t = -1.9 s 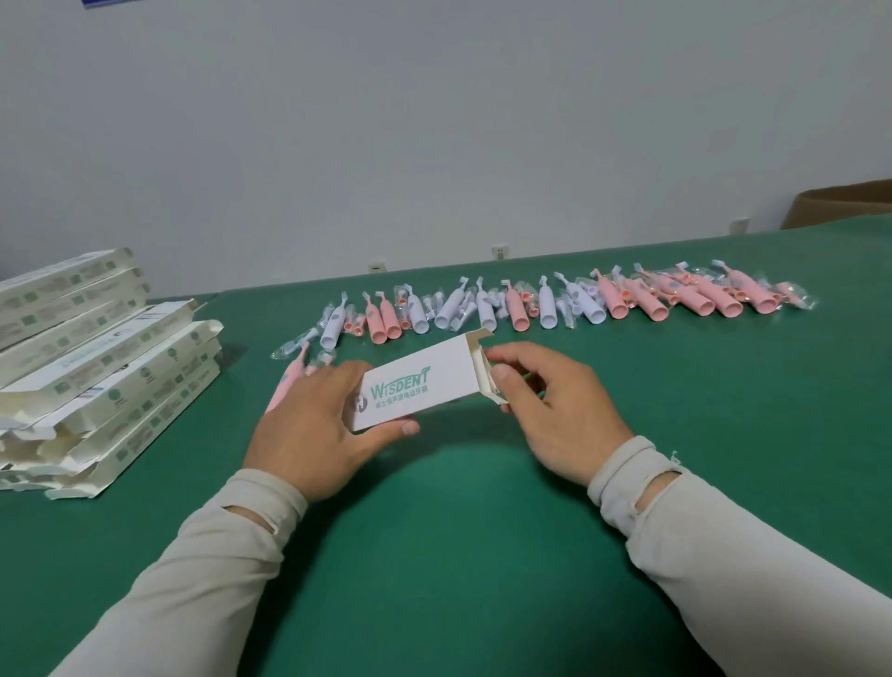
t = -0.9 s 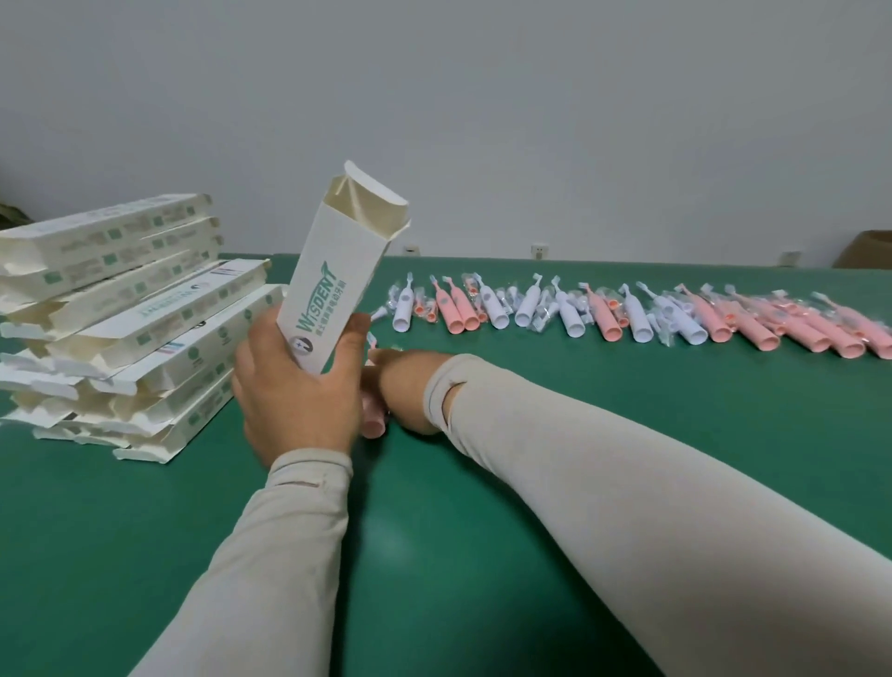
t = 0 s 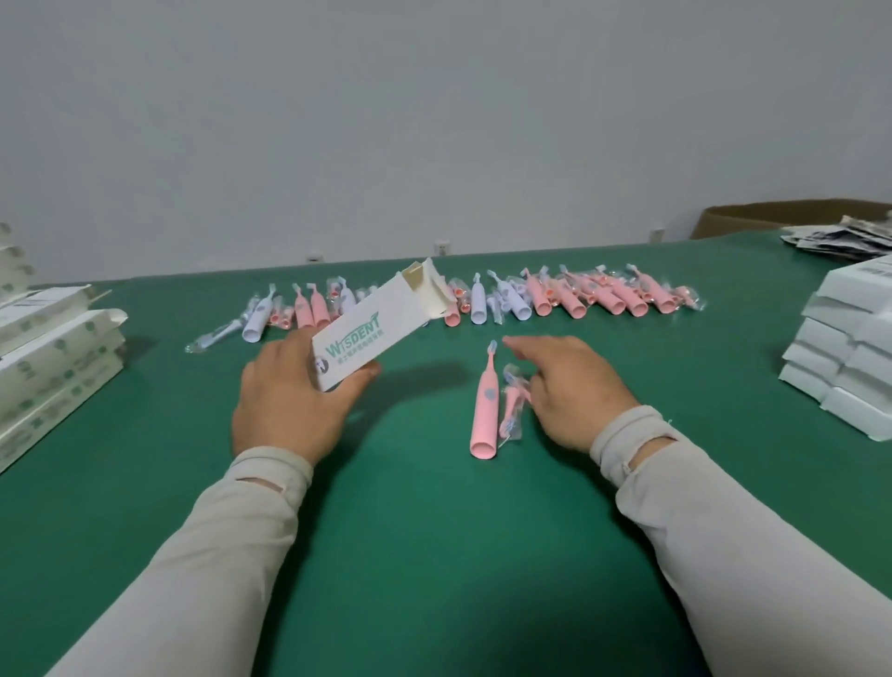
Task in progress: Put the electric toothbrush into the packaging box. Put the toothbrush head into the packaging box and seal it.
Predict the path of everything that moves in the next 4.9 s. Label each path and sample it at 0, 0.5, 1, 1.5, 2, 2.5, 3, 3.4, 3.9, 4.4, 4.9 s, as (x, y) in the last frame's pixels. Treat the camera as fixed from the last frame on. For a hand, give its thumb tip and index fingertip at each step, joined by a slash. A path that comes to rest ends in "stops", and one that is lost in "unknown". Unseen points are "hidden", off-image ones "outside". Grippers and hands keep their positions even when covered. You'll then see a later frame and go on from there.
white Wisdent toothbrush box: (379, 325) (386, 340) (394, 345) (405, 353) (411, 365) (406, 358) (397, 355) (400, 359) (404, 359) (411, 376) (410, 373)
pink electric toothbrush: (485, 406) (490, 409) (490, 368) (515, 361) (523, 374) (546, 295) (519, 303) (486, 340) (459, 353) hidden hidden
left hand: (372, 364)/(331, 348) (361, 376)/(325, 341) (367, 382)/(337, 327) (380, 391)/(356, 338) (388, 398)/(365, 344) (380, 394)/(357, 346) (376, 391)/(353, 345) (382, 395)/(358, 348) (377, 394)/(352, 348) (385, 402)/(362, 344) (391, 403)/(356, 360)
right hand: (538, 373)/(501, 337) (469, 377)/(492, 359) (480, 337)/(456, 345) (498, 319)/(481, 335) (490, 329)/(477, 349) (551, 252)/(528, 257) (547, 288)/(549, 270) (497, 352)/(481, 328) (495, 324)/(487, 326) (473, 380)/(462, 382) (476, 372)/(472, 384)

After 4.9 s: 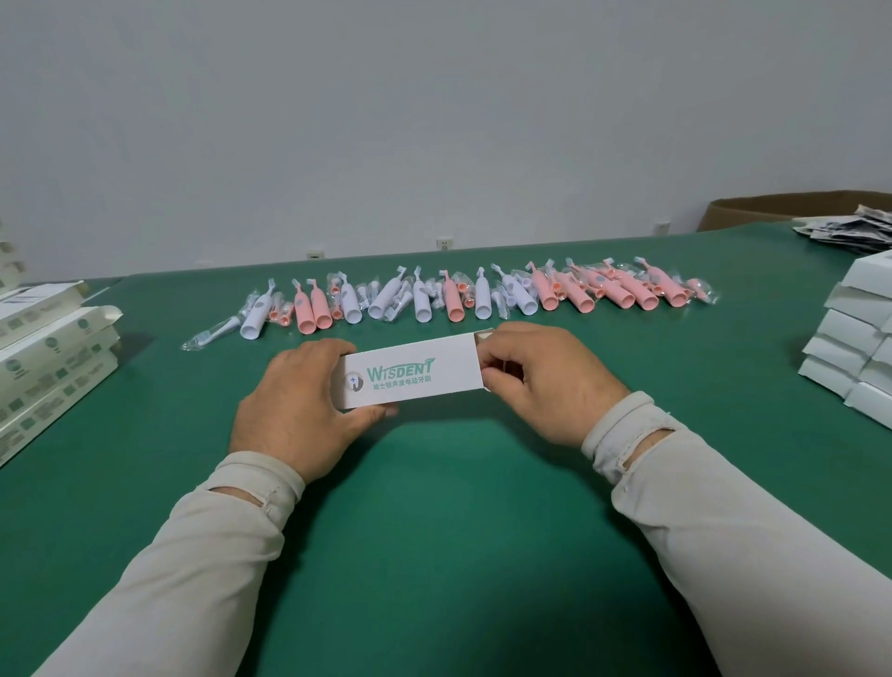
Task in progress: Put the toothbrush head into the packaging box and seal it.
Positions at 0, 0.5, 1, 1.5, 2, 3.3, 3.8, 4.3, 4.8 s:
white Wisdent toothbrush box: (413, 370) (402, 351) (412, 359) (404, 357) (393, 343) (413, 357) (413, 361) (403, 357) (404, 356)
wrapped pink brush head: (543, 405) (543, 405) (543, 405) (543, 405) (543, 405) (489, 330) hidden hidden hidden
wrapped pink brush head: (551, 392) (551, 392) (551, 392) (551, 392) (551, 392) hidden hidden (525, 386) (526, 347)
left hand: (393, 402)/(357, 357) (382, 392)/(346, 347) (395, 399)/(360, 352) (366, 399)/(352, 353) (358, 383)/(333, 335) (362, 389)/(340, 333) (369, 394)/(351, 345) (363, 392)/(340, 355) (363, 392)/(340, 352)
right hand: (482, 368)/(478, 381) (500, 337)/(489, 325) (449, 380)/(436, 362) (469, 356)/(457, 323) (543, 317)/(532, 314) (495, 325)/(489, 314) (515, 343)/(506, 332) (540, 390)/(547, 394) (518, 334)/(513, 314)

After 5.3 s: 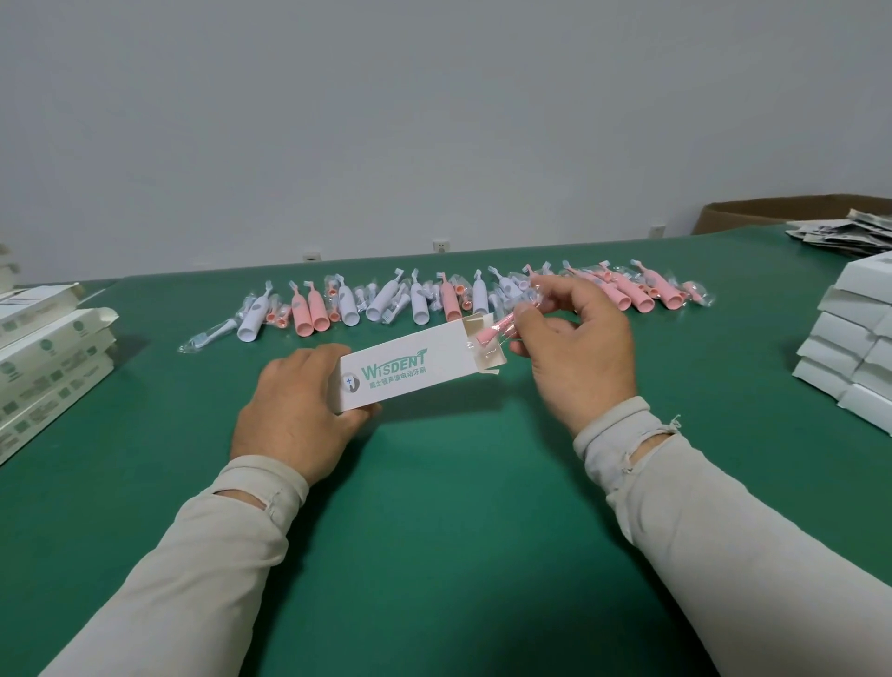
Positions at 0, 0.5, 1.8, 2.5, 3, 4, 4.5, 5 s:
white Wisdent toothbrush box: (413, 362) (416, 365) (407, 363) (410, 349) (509, 320) outside outside outside
left hand: (371, 399)/(349, 351) (375, 400)/(355, 352) (378, 400)/(357, 355) (389, 399)/(361, 347) (466, 420)/(446, 340) (540, 409)/(545, 361) (508, 426)/(527, 413) (468, 398)/(485, 387)
right hand: (520, 304)/(529, 283) (531, 306)/(535, 312) (479, 338)/(469, 297) (463, 346)/(463, 306) (466, 363)/(507, 317) (820, 320)/(852, 245) outside (664, 366)/(662, 337)

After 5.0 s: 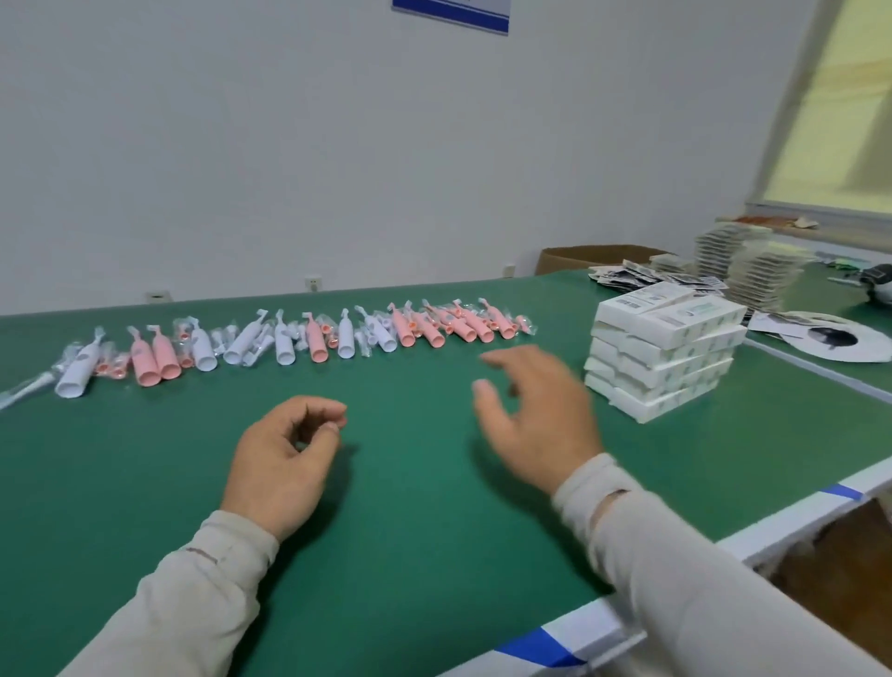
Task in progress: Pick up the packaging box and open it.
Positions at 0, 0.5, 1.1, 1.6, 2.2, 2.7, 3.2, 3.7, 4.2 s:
white Wisdent toothbrush box: outside outside outside outside (307, 344) (136, 396) (152, 383) (143, 395) (149, 388)
left hand: (330, 430)/(343, 418) (130, 465)/(135, 443) outside outside (251, 376)/(245, 356) (152, 366)/(195, 377) (195, 365)/(240, 381) (158, 353)/(228, 377) (171, 352)/(227, 367)
right hand: (480, 386)/(481, 363) (235, 455)/(225, 460) (225, 457)/(222, 467) (230, 452)/(227, 463) (322, 364)/(302, 360) (229, 405)/(251, 425) (223, 430)/(242, 437) (231, 438)/(223, 415) (229, 421)/(220, 413)

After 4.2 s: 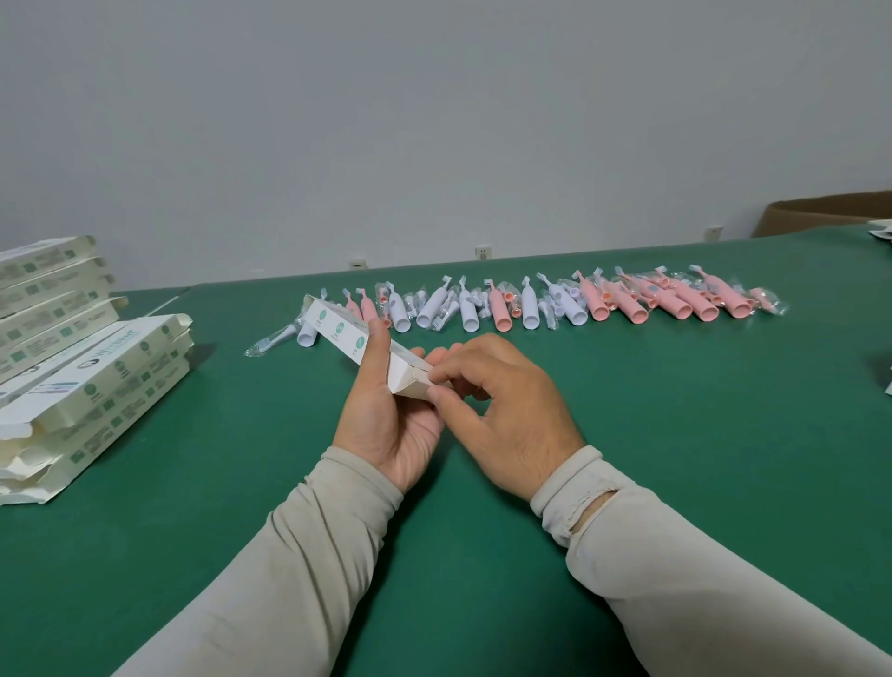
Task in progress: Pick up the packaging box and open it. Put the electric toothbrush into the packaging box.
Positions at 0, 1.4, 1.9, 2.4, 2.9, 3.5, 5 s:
white Wisdent toothbrush box: (371, 348) (439, 301) (480, 350) (483, 353) (482, 337) (497, 315) (434, 326)
pink electric toothbrush: (725, 292) (725, 292) (725, 292) (725, 292) (725, 292) (710, 283) (535, 455)
left hand: (384, 314)/(427, 332) (434, 382)/(403, 339) (453, 400)/(418, 365) (460, 401)/(428, 364) (464, 380)/(423, 357) (472, 368)/(432, 337) (427, 371)/(394, 353)
right hand: (433, 387)/(426, 378) (521, 320)/(514, 330) (553, 331)/(555, 321) (556, 344)/(526, 280) (669, 309)/(662, 282) (725, 282)/(743, 292) (570, 414)/(596, 422)

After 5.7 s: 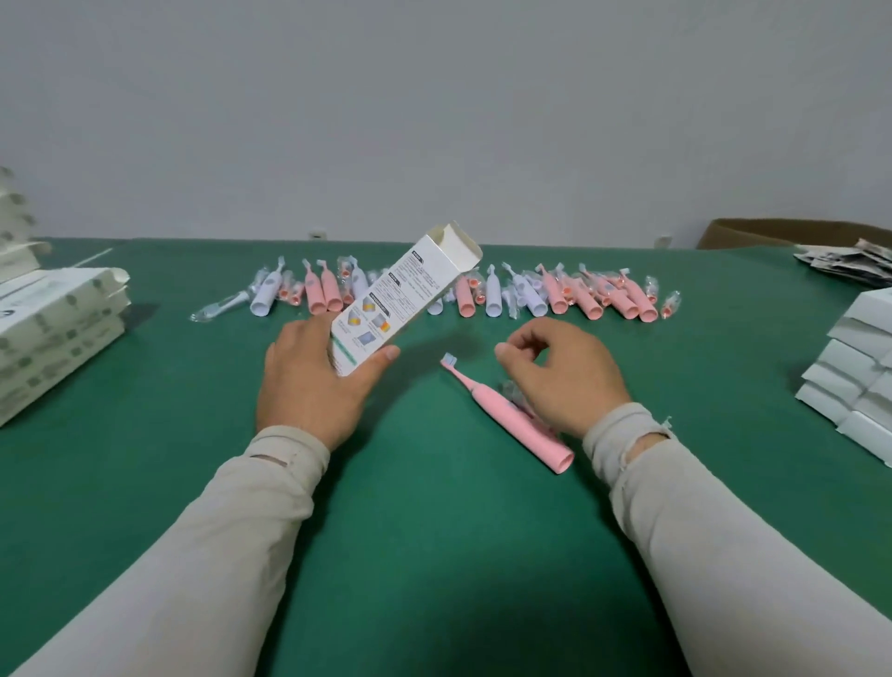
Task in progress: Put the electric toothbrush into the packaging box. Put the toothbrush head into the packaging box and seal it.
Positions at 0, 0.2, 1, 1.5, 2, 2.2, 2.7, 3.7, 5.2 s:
white Wisdent toothbrush box: (401, 297) (416, 308) (420, 322) (427, 342) (427, 341) (427, 339) (433, 338) (443, 339) (454, 351)
pink electric toothbrush: (517, 422) (504, 397) (640, 281) (556, 321) (525, 334) (522, 331) (531, 335) hidden hidden
wrapped pink brush head: (517, 398) (517, 398) (517, 398) (517, 398) (517, 398) (517, 398) (517, 398) (517, 398) (551, 313)
left hand: (388, 348)/(351, 327) (380, 358)/(349, 311) (372, 371)/(373, 314) (402, 378)/(383, 332) (399, 377)/(377, 331) (399, 375)/(377, 330) (405, 377)/(386, 332) (401, 381)/(392, 335) (409, 380)/(402, 330)
right hand: (498, 338)/(508, 354) (458, 397)/(485, 388) (607, 291)/(613, 270) (553, 300)/(540, 310) (530, 333)/(530, 308) (532, 325)/(533, 315) (504, 355)/(499, 345) (506, 355)/(515, 298) (551, 312)/(569, 309)

